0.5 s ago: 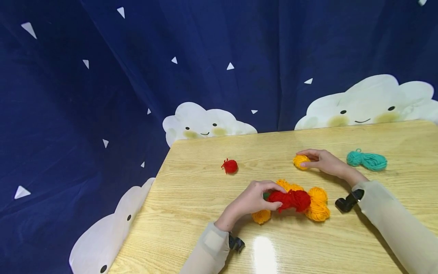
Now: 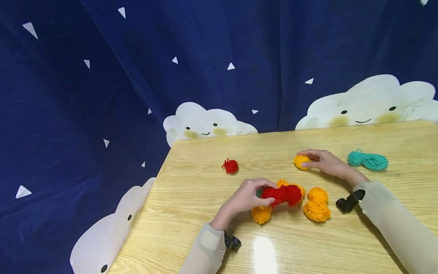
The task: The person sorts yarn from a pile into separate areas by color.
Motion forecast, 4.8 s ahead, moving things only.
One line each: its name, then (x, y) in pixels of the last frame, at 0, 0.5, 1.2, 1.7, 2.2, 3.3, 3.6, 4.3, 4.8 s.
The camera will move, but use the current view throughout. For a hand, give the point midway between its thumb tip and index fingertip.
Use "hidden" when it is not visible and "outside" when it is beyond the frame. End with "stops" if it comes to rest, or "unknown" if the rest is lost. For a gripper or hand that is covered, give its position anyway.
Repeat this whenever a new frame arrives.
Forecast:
red yarn skein: (282, 196) (267, 187) (245, 179) (235, 178) (230, 178) stops
left hand: (277, 195) (263, 187) (242, 181) (233, 180) (229, 179) stops

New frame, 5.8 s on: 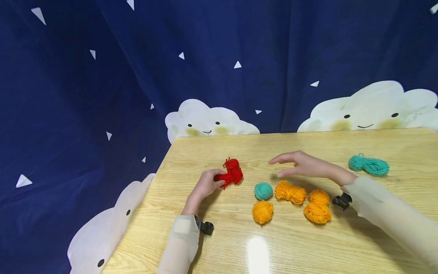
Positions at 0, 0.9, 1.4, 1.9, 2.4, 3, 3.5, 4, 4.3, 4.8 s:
teal yarn ball: (264, 191) (264, 191) (263, 192) (261, 193) (259, 190) (264, 187) (270, 186) (277, 183) (281, 181) (288, 178)
right hand: (275, 169) (264, 186) (262, 194) (260, 195) (256, 191) (262, 188) (267, 187) (274, 184) (278, 181) (287, 178)

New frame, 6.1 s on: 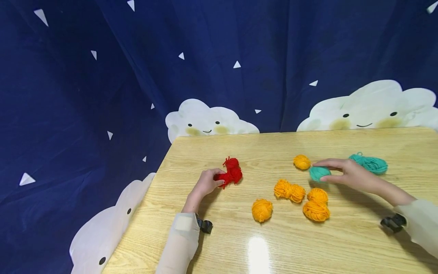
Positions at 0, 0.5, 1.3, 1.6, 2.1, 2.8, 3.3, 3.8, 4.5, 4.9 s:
teal yarn ball: (320, 173) (335, 173) (357, 173) (362, 173) stops
left hand: (227, 178) (227, 178) (227, 178) (227, 178) (227, 178) (229, 177) (231, 172) (243, 174) (263, 196) (267, 206)
right hand: (318, 171) (333, 171) (355, 171) (359, 171) (359, 173) stops

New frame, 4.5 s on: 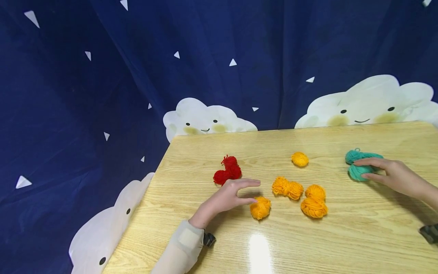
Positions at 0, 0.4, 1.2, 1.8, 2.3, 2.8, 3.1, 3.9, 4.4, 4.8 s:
large orange yarn ball: (261, 209) (261, 209) (261, 208) (262, 204) (262, 193) (263, 182) (266, 176) (274, 163) (281, 161) (285, 162)
left hand: (261, 194) (266, 204) (267, 209) (266, 202) (266, 191) (268, 180) (270, 173) (278, 160) (286, 157) (290, 158)

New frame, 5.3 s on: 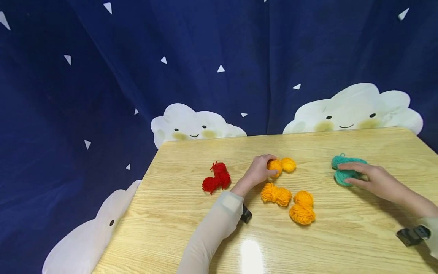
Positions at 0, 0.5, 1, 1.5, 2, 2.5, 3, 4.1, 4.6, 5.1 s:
lopsided orange yarn skein: (302, 209) (302, 209) (302, 209) (302, 209) (302, 210) (303, 208) (304, 203) (303, 183) (300, 176) (298, 176)
right hand: (341, 175) (334, 178) (319, 187) (307, 194) (303, 202) (306, 202) (309, 197) (308, 178) (306, 172) (303, 171)

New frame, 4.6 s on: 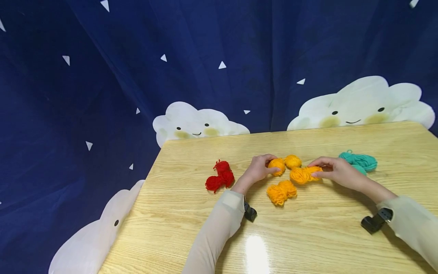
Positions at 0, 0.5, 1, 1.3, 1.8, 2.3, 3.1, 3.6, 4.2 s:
bow-shaped orange yarn skein: (282, 193) (282, 193) (282, 193) (282, 193) (282, 193) (283, 192) (281, 194) (281, 193) (276, 181)
left hand: (280, 164) (281, 164) (281, 162) (280, 161) (285, 184) (287, 192) (281, 192) (280, 189) (275, 178)

